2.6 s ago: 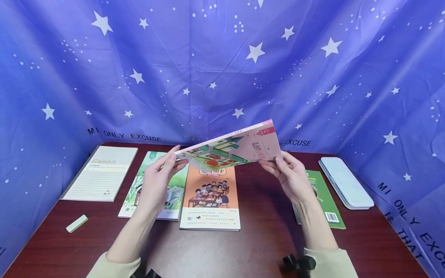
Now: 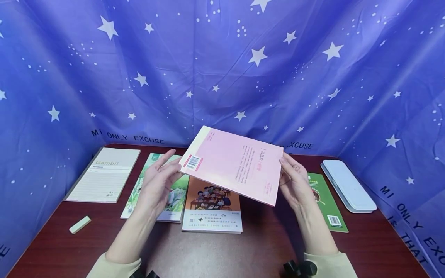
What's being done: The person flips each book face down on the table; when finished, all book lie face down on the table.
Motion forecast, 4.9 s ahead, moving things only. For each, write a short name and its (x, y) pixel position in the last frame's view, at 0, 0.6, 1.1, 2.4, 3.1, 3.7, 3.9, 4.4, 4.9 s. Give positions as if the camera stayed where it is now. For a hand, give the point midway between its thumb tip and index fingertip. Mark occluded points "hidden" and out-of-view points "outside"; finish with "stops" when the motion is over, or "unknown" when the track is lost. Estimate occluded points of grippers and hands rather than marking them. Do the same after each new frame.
pink paperback book: (234, 164) (234, 165) (233, 166) (234, 173) (234, 177) (244, 184) (245, 186) (255, 188) (265, 193)
left hand: (179, 158) (184, 159) (185, 160) (190, 162) (193, 167) (208, 180) (211, 184) (225, 199) (244, 217)
right hand: (282, 154) (281, 153) (270, 163) (273, 162) (274, 169) (284, 165) (282, 166) (280, 165) (278, 164)

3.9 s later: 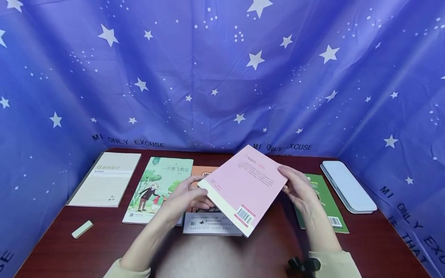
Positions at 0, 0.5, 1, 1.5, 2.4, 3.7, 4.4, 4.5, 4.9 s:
pink paperback book: (245, 188) (254, 190) (264, 195) (267, 195) (268, 197) (263, 199) stops
left hand: (211, 187) (225, 201) (244, 219) (255, 225) (252, 219) (232, 207) (190, 199) (185, 202) (180, 212)
right hand: (281, 167) (279, 167) (277, 165) (274, 169) (274, 171) (252, 159) (228, 170) (227, 173) (228, 177)

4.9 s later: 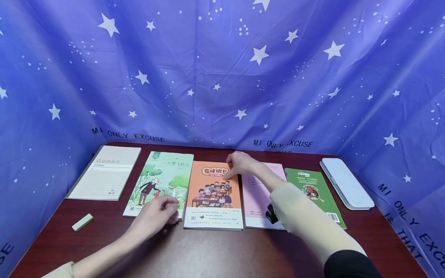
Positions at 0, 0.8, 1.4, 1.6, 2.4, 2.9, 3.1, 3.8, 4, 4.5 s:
orange paperback book: (214, 194) (213, 196) (213, 196) (214, 197) (215, 196) (213, 196) (214, 197) (213, 190) (213, 184) (220, 176)
left hand: (181, 207) (182, 216) (181, 214) (180, 213) (184, 216) (188, 216) (188, 213) (178, 193) (175, 182) (179, 164)
right hand: (228, 173) (230, 178) (231, 179) (230, 177) (229, 173) (229, 172) (230, 173) (242, 162) (249, 161) (263, 159)

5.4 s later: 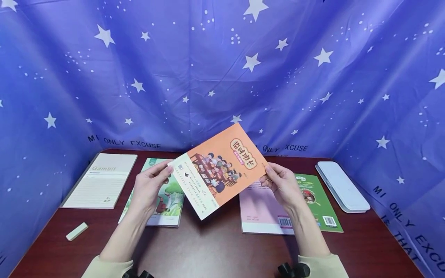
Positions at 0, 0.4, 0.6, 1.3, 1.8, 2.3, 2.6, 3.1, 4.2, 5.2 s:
orange paperback book: (219, 170) (220, 166) (219, 164) (222, 158) (224, 158) (224, 159) (224, 162) (225, 166) (226, 168) (227, 170)
right hand: (268, 166) (269, 165) (269, 166) (270, 164) (271, 162) stops

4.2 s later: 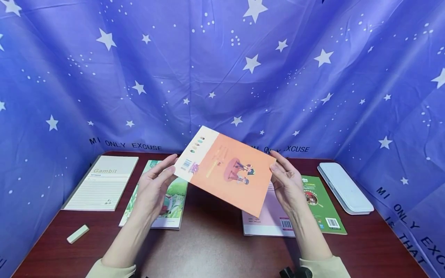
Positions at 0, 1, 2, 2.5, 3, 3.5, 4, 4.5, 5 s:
orange paperback book: (227, 169) (228, 171) (223, 173) (222, 176) (220, 177) (219, 179) (219, 180) (221, 181) (220, 183)
left hand: (177, 161) (180, 163) (183, 167) (184, 169) (184, 169) (183, 168) (183, 169) (186, 176) (191, 186)
right hand: (274, 159) (273, 160) (259, 173) (259, 169) (257, 173) (262, 172) (265, 172) (269, 169) (260, 164)

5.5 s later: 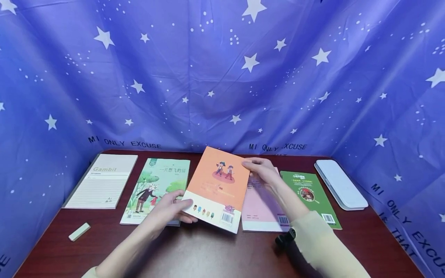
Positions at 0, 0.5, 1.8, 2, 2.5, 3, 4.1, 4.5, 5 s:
orange paperback book: (218, 188) (213, 192) (212, 195) stops
left hand: (196, 200) (194, 209) (191, 209) (191, 209) (190, 212) (188, 212) (134, 200) (133, 204) (135, 207)
right hand: (245, 163) (236, 164) (230, 168) (229, 168) (229, 168) (229, 167) (191, 157) (183, 163) (181, 169)

